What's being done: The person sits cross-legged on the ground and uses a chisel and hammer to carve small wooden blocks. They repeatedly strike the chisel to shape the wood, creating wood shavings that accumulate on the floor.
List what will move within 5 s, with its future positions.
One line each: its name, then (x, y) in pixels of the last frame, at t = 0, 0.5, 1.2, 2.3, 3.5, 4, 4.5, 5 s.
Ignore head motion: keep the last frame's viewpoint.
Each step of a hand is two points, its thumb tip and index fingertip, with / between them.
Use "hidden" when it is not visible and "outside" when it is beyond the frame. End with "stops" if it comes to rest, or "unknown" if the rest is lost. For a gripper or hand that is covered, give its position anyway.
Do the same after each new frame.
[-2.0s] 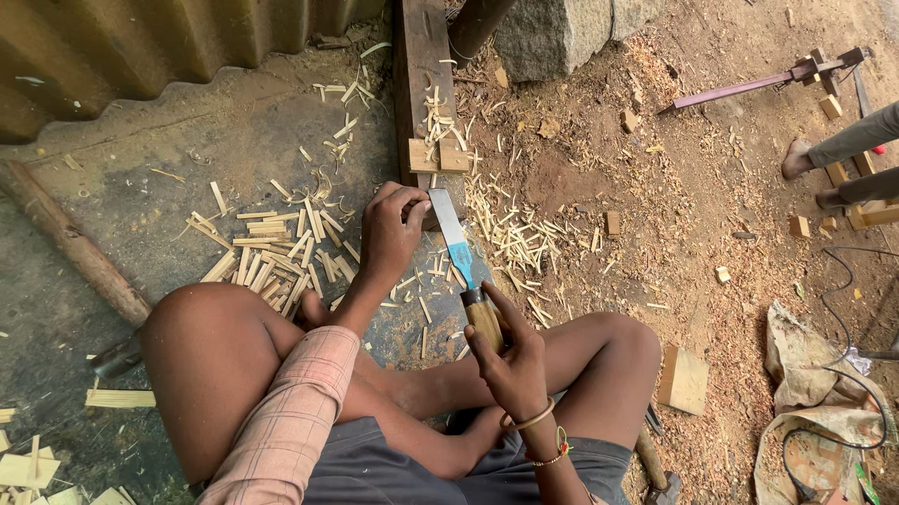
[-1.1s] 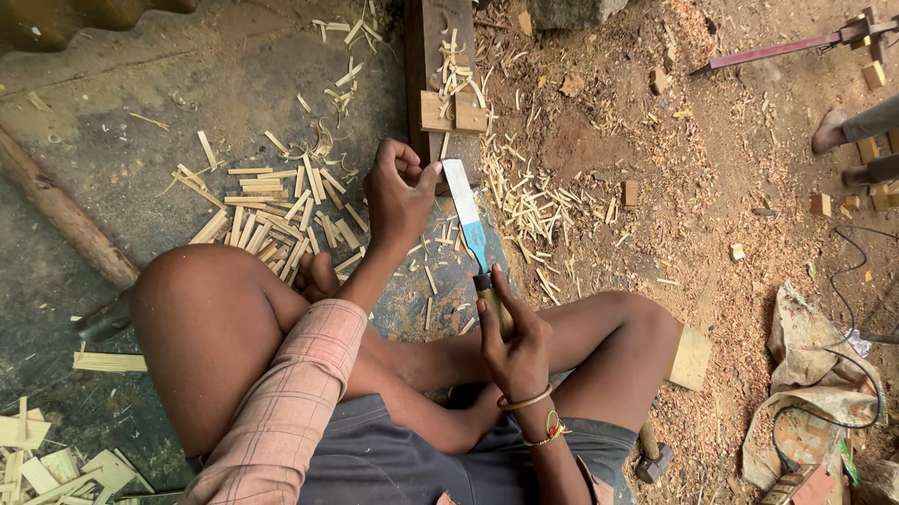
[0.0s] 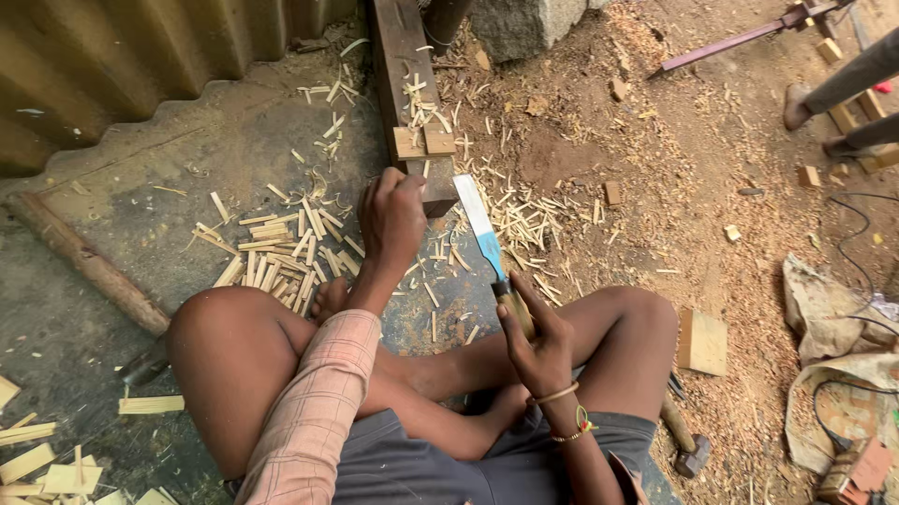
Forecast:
blue chisel with wooden handle: (493, 261) (497, 256) (483, 252) (476, 247) (475, 232) (498, 267) (477, 256) (475, 250)
right hand: (503, 305)/(517, 271) (503, 301)/(518, 269) (493, 296)/(503, 261) (490, 297)/(498, 260) (474, 273)/(485, 242) (505, 308)/(520, 276) (487, 305)/(496, 271) (483, 293)/(492, 263)

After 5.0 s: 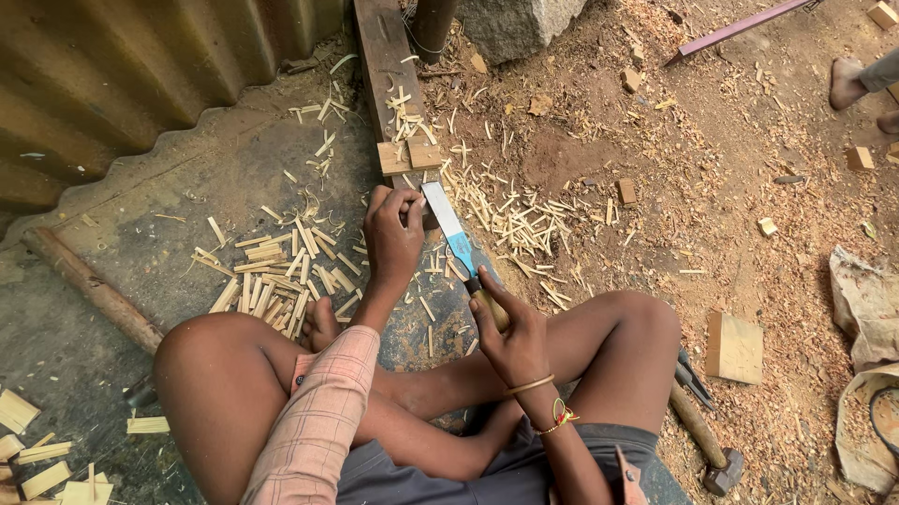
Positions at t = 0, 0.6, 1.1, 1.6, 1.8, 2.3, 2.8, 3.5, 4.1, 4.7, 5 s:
blue chisel with wooden handle: (464, 258) (461, 246) (470, 263) (466, 262) (463, 257) (460, 241) (495, 298) (484, 266) (496, 253) (486, 257) (492, 249)
small thin wooden peg: (424, 184) (421, 193) (423, 184) (424, 182) (422, 179) (420, 190) (413, 192) (421, 214) hidden hidden hidden
left hand: (418, 204)/(416, 201) (415, 207)/(413, 199) (415, 199)/(415, 196) (414, 201)/(413, 196) (413, 198)/(411, 195) (413, 196)/(412, 191) (414, 203)/(405, 202) (410, 223)/(405, 226) (479, 238)/(471, 230) (414, 260)/(406, 242) (448, 360)/(443, 343)
right hand: (473, 301)/(483, 271) (471, 289)/(479, 256) (480, 308)/(490, 274) (478, 308)/(485, 273) (473, 301)/(481, 269) (474, 286)/(483, 254) (504, 343)/(516, 309) (490, 317)/(502, 280) (496, 300)/(511, 268) (489, 299)/(502, 269) (503, 293)/(514, 265)

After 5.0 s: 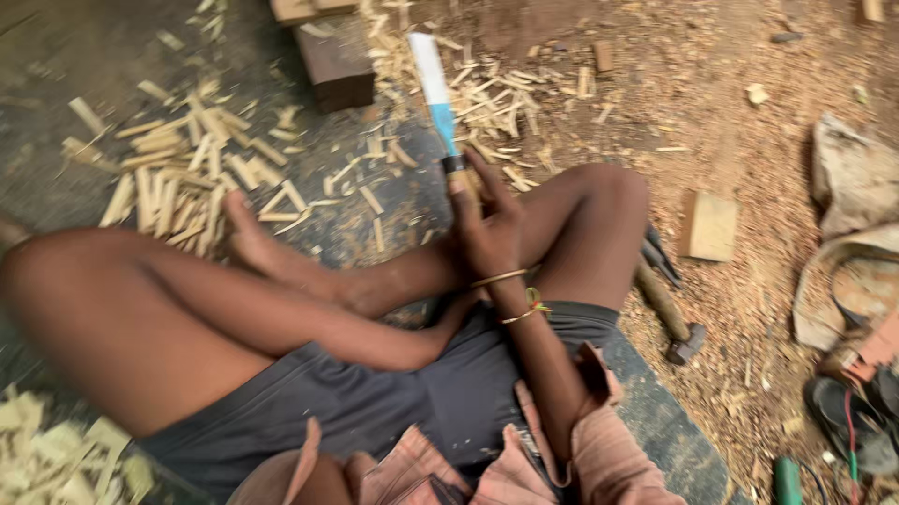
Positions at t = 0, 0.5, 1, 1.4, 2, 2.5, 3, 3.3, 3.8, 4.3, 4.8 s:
blue chisel with wooden handle: (447, 137) (424, 148) (423, 142) (435, 92) (440, 153) (440, 142) (444, 143) (445, 145) (453, 153) (473, 166) (475, 133)
small thin wooden peg: hidden hidden hidden hidden hidden hidden hidden hidden (298, 119) (343, 54) (360, 58)
left hand: (393, 257)/(386, 239) (394, 274)/(389, 253) (392, 261)/(386, 240) (399, 273)/(395, 255) (97, 91)/(92, 62) (235, 166)/(236, 159) (249, 176)/(244, 159) (242, 163)/(249, 154) (293, 126)/(296, 113) (340, 51)/(339, 39) (339, 56)/(349, 40)
right hand: (459, 188)/(473, 156) (443, 188)/(451, 153) (440, 180)/(448, 146) (458, 145)/(467, 112) (459, 196)/(463, 162) (458, 188)/(464, 154) (461, 189)/(468, 155) (462, 191)/(469, 157) (465, 199)/(475, 164) (473, 235)/(466, 183) (488, 303)/(509, 182)

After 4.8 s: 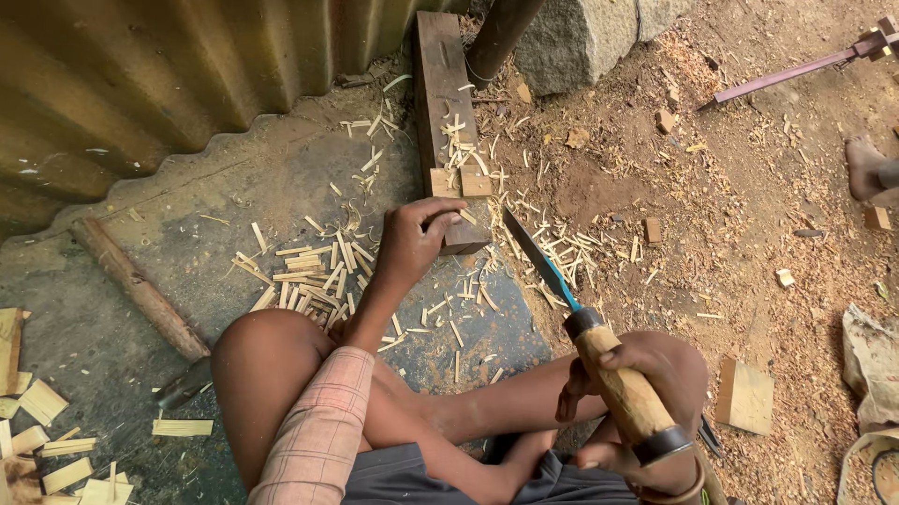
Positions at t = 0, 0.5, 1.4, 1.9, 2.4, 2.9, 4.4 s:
blue chisel with wooden handle: (579, 314) (594, 314) (598, 258) (579, 247) (563, 224) (521, 206) (502, 185)
small thin wooden peg: (466, 216) (461, 220) (464, 232) (453, 230) (457, 226) (462, 222) (461, 238)
left hand: (451, 213)/(460, 203) (457, 221)/(455, 214) (464, 228)/(462, 228) (455, 217)/(451, 212) (460, 226)/(461, 223) (463, 226)/(460, 209) (458, 228)/(453, 216)
right hand: (583, 463)/(605, 359) (580, 376)/(622, 332) (618, 221)/(645, 229) (597, 206)/(622, 215) (575, 192)/(600, 198) (527, 176)/(549, 181) (497, 145)/(523, 157)

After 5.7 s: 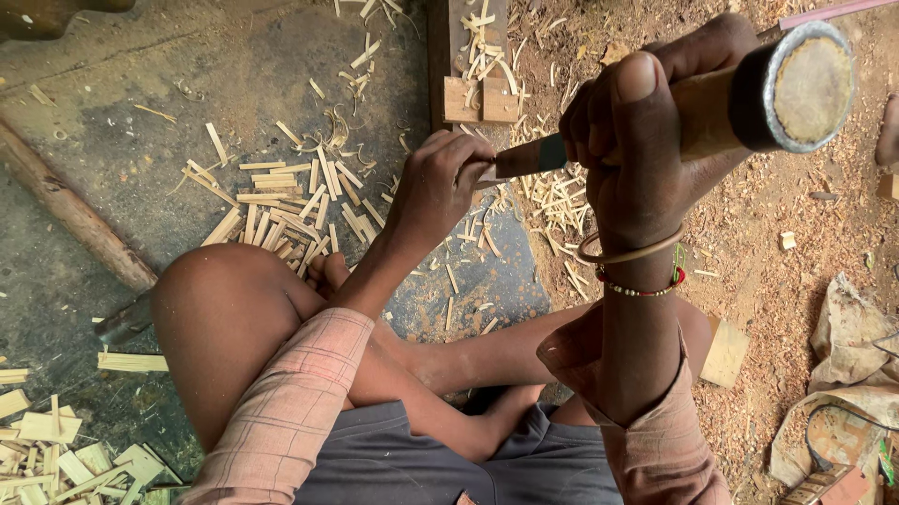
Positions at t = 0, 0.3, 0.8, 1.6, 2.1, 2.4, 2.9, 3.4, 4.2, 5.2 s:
blue chisel with wooden handle: (611, 137) (616, 145) (615, 146) (613, 152) (601, 153) (597, 151) (595, 154) (586, 142) (613, 176) (611, 233)
left hand: (484, 164)/(487, 154) (479, 173)/(484, 163) (489, 176)/(486, 167) (493, 178)/(493, 168) (484, 171)/(490, 163) (494, 172)/(494, 159) (487, 175)/(492, 161) (472, 166)/(478, 160) (503, 171)/(509, 161) (441, 181)/(445, 171)
right hand: (648, 73)/(658, 87) (663, 80)/(677, 83) (651, 89)/(666, 102) (641, 104)/(650, 119) (607, 102)/(638, 111) (612, 101)/(642, 110) (610, 106)/(635, 119) (591, 88)/(615, 104) (567, 138)/(591, 147) (621, 215)/(631, 227)

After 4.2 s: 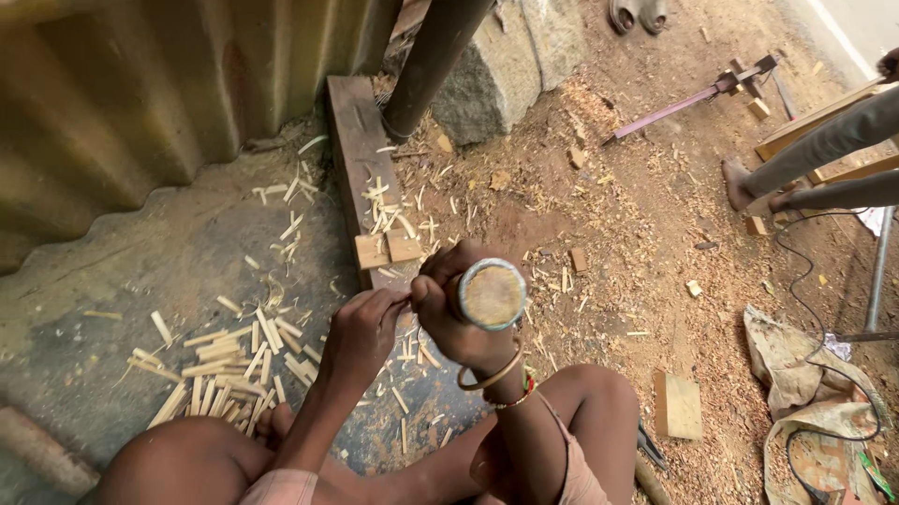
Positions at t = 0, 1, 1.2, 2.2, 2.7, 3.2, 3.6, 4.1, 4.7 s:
blue chisel with wooden handle: (457, 296) (470, 340) (471, 339) (451, 328) (447, 338) (449, 334) (434, 356) (423, 359) (437, 350)
left hand: (399, 304)/(401, 295) (347, 328)/(348, 319) (316, 325)/(313, 319) (302, 367)/(306, 369) (333, 343)/(340, 330) (371, 342)/(371, 326) (350, 320)/(357, 314) (367, 264)/(369, 263) (377, 272)/(380, 257)
right hand: (414, 279)/(433, 280) (470, 325)/(482, 331) (480, 315)/(495, 319) (422, 378)/(445, 337) (422, 390)/(440, 349) (441, 371)/(450, 331) (419, 409)/(430, 365) (404, 407)/(421, 365) (421, 403)/(436, 363)

